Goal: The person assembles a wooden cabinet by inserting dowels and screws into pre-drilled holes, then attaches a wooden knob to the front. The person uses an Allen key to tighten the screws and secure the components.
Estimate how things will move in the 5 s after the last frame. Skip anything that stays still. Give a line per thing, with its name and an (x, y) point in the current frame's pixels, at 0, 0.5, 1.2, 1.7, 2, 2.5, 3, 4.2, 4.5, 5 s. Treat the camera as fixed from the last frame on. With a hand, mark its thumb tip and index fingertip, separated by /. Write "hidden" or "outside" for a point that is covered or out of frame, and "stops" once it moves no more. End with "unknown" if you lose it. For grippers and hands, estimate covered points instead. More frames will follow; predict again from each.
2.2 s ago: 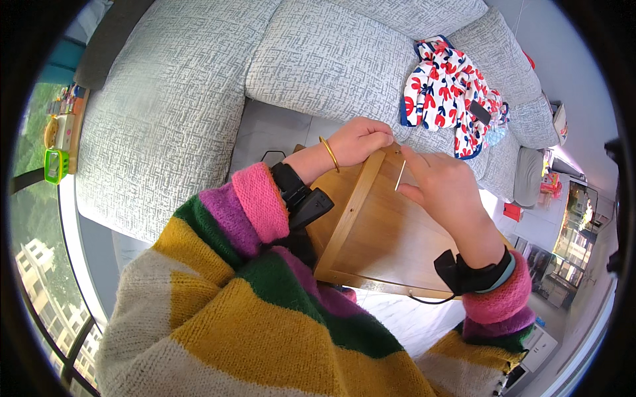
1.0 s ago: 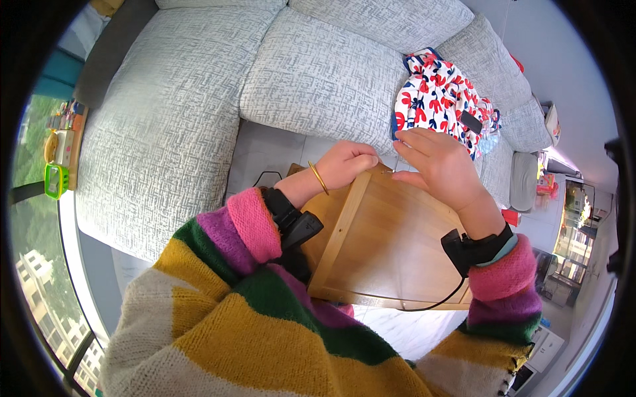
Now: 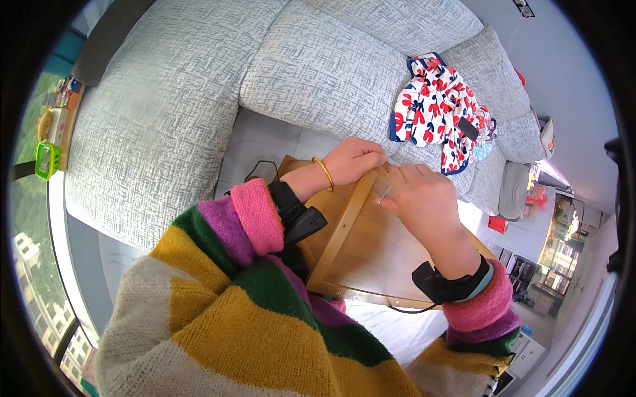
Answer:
metal Allen key: (384, 195) (391, 184) (402, 168) (384, 193) (386, 191) (392, 175) (397, 160) (386, 176) (388, 178) (392, 169)
left hand: (383, 158)/(381, 164) (382, 155)/(381, 162) (379, 170)/(383, 168) (374, 174)/(385, 158) (373, 177)/(387, 158) (372, 177)/(379, 147) (370, 179)/(380, 152) (363, 161)/(371, 137) (369, 165)/(372, 142) (367, 167)/(369, 156)
right hand: (386, 201)/(398, 183) (388, 161)/(404, 169) (401, 173)/(416, 162) (389, 174)/(390, 173) (391, 191)/(395, 176) (376, 155)/(395, 160) (397, 148)/(407, 133) (386, 153)/(392, 156) (391, 183)/(399, 169) (372, 167)/(393, 162)

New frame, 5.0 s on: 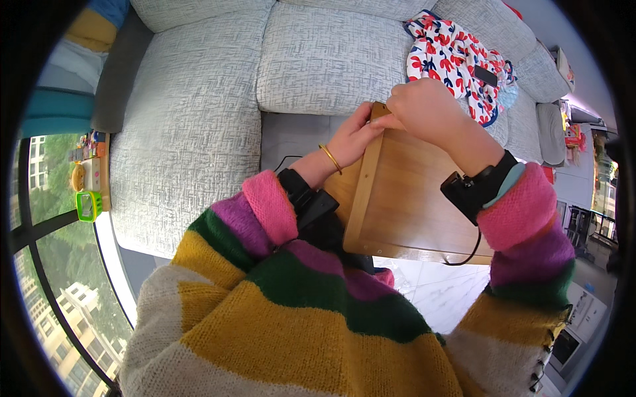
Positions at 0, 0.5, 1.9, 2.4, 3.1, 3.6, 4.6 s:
metal Allen key: (406, 119) (409, 111) (406, 135) (407, 126) (408, 113) (412, 121) (419, 139)
left hand: (382, 125)/(382, 115) (391, 132)/(391, 107) (387, 130)/(396, 113) (377, 118)/(389, 113) (392, 143)/(398, 121) (393, 143)/(400, 121) (399, 140)/(408, 118)
right hand: (383, 121)/(404, 112) (400, 93)/(410, 86) (412, 143)/(412, 116) (380, 130)/(401, 113) (399, 105)/(403, 86) (410, 124)/(430, 116) (427, 142)/(417, 122)

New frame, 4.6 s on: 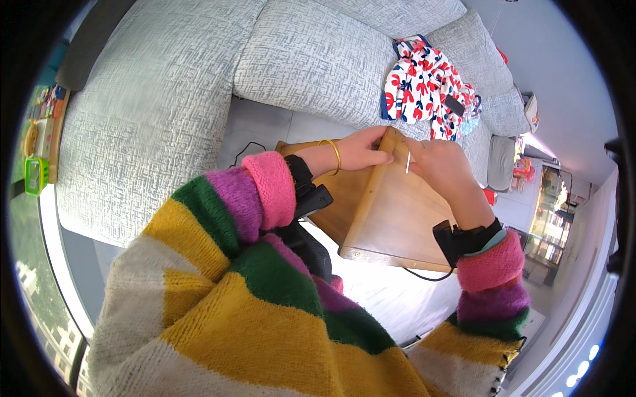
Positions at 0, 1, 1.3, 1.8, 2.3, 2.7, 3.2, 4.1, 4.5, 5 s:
metal Allen key: (408, 162) (388, 145) (392, 131) (433, 184) (460, 226) (461, 261) (437, 239) (457, 238) (458, 232) (473, 245)
wooden knob: hidden hidden (473, 262) (473, 262) (473, 262) (466, 258) (445, 236) (453, 232) (456, 230) (457, 239)
small clear bag of hardware: hidden hidden (471, 245) (471, 245) (471, 245) (471, 245) (471, 245) (465, 237) (463, 230) (471, 239)
left hand: (391, 159)/(399, 140) (370, 205)/(374, 156) (366, 204)/(369, 158) (364, 196)/(369, 157) (337, 176)/(346, 135) (252, 160)/(253, 139) (420, 257)/(430, 244) (450, 235)/(457, 230) (451, 231)/(464, 224) (448, 239)/(450, 234)
right hand: (414, 165)/(411, 147) (379, 150)/(405, 147) (376, 130)/(402, 146) (384, 133)/(395, 141) (458, 224)/(454, 220) (463, 263)/(466, 258) (439, 237)/(443, 230) (461, 235)/(461, 234) (461, 231)/(461, 232) (473, 246)/(472, 245)

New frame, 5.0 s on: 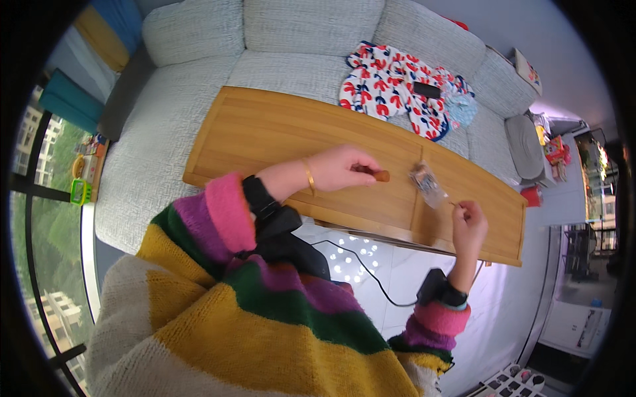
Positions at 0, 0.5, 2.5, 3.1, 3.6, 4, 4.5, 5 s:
metal Allen key: (455, 204) (311, 211) hidden hidden hidden hidden hidden (237, 118)
wooden knob: (378, 175) (267, 193) (223, 133) (229, 130) (238, 132) (241, 132) (244, 128) (240, 100)
left hand: (369, 183)/(376, 178) (266, 208)/(277, 194) (236, 144)/(241, 147) (233, 143)/(239, 146) (231, 143)/(235, 146) (224, 139)/(229, 140) (222, 138)/(225, 141) (225, 144)/(227, 143)
right hand: (455, 205)/(455, 206) (292, 187)/(297, 187) (229, 143)/(236, 134) (235, 138)/(241, 134) (243, 131)/(249, 135) (234, 123)/(253, 131) (235, 118)/(254, 130) (244, 101)/(234, 105)

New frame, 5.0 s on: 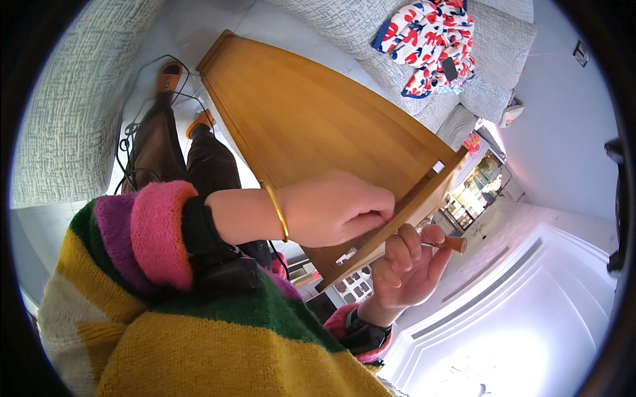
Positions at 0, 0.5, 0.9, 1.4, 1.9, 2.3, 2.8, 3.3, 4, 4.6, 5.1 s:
metal Allen key: (429, 244) (431, 244) (422, 244) (436, 265) (435, 283) (418, 278) (398, 271) (395, 265) (373, 243) (352, 223) (351, 266)
wooden knob: (452, 243) (455, 244) (439, 246) (456, 271) (450, 290) (420, 251) (402, 241) (403, 231) (388, 222) (378, 196) (373, 205)
left hand: (377, 226)/(378, 220) (364, 218)/(367, 216) (355, 230)/(386, 204) (382, 307)/(422, 292) (371, 331)/(413, 311) (369, 223)/(381, 181) (382, 229)/(386, 202) (381, 227)/(387, 205) (369, 238)/(399, 200) (375, 214)/(390, 199) (348, 200)/(368, 189)
right hand: (452, 251)/(445, 235) (451, 250)/(450, 240) (442, 250)/(430, 236) (455, 277)/(450, 261) (450, 295)/(449, 277) (428, 258)/(419, 242) (398, 241)/(406, 230) (398, 231)/(404, 222) (380, 217)/(391, 207) (361, 196)/(374, 192) (359, 242)/(397, 226)

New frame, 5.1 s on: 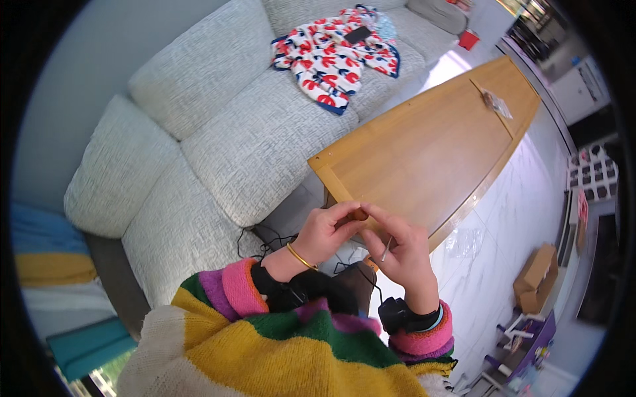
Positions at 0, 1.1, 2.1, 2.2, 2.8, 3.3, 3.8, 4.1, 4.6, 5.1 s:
metal Allen key: (386, 249) (366, 200) (353, 204) (354, 202) hidden hidden hidden hidden (365, 187) (356, 186)
wooden knob: (359, 213) (383, 177) (386, 176) (386, 175) (385, 174) (384, 175) (384, 175) (382, 177) (376, 174) (370, 168)
left hand: (360, 223)/(362, 205) (380, 196)/(387, 175) (381, 194)/(391, 175) (381, 194)/(390, 175) (379, 190)/(387, 176) (379, 193)/(387, 177) (377, 192)/(384, 176) (378, 194)/(382, 178) (372, 192)/(369, 178) (365, 186)/(357, 171)
right hand: (371, 235)/(370, 205) (363, 209)/(369, 196) (370, 199)/(362, 192) (370, 197)/(362, 190) (370, 192)/(363, 185) (367, 193)/(365, 185) (368, 189)/(368, 181) (370, 191)/(368, 185) (362, 189)/(363, 185) (359, 188)/(360, 184)

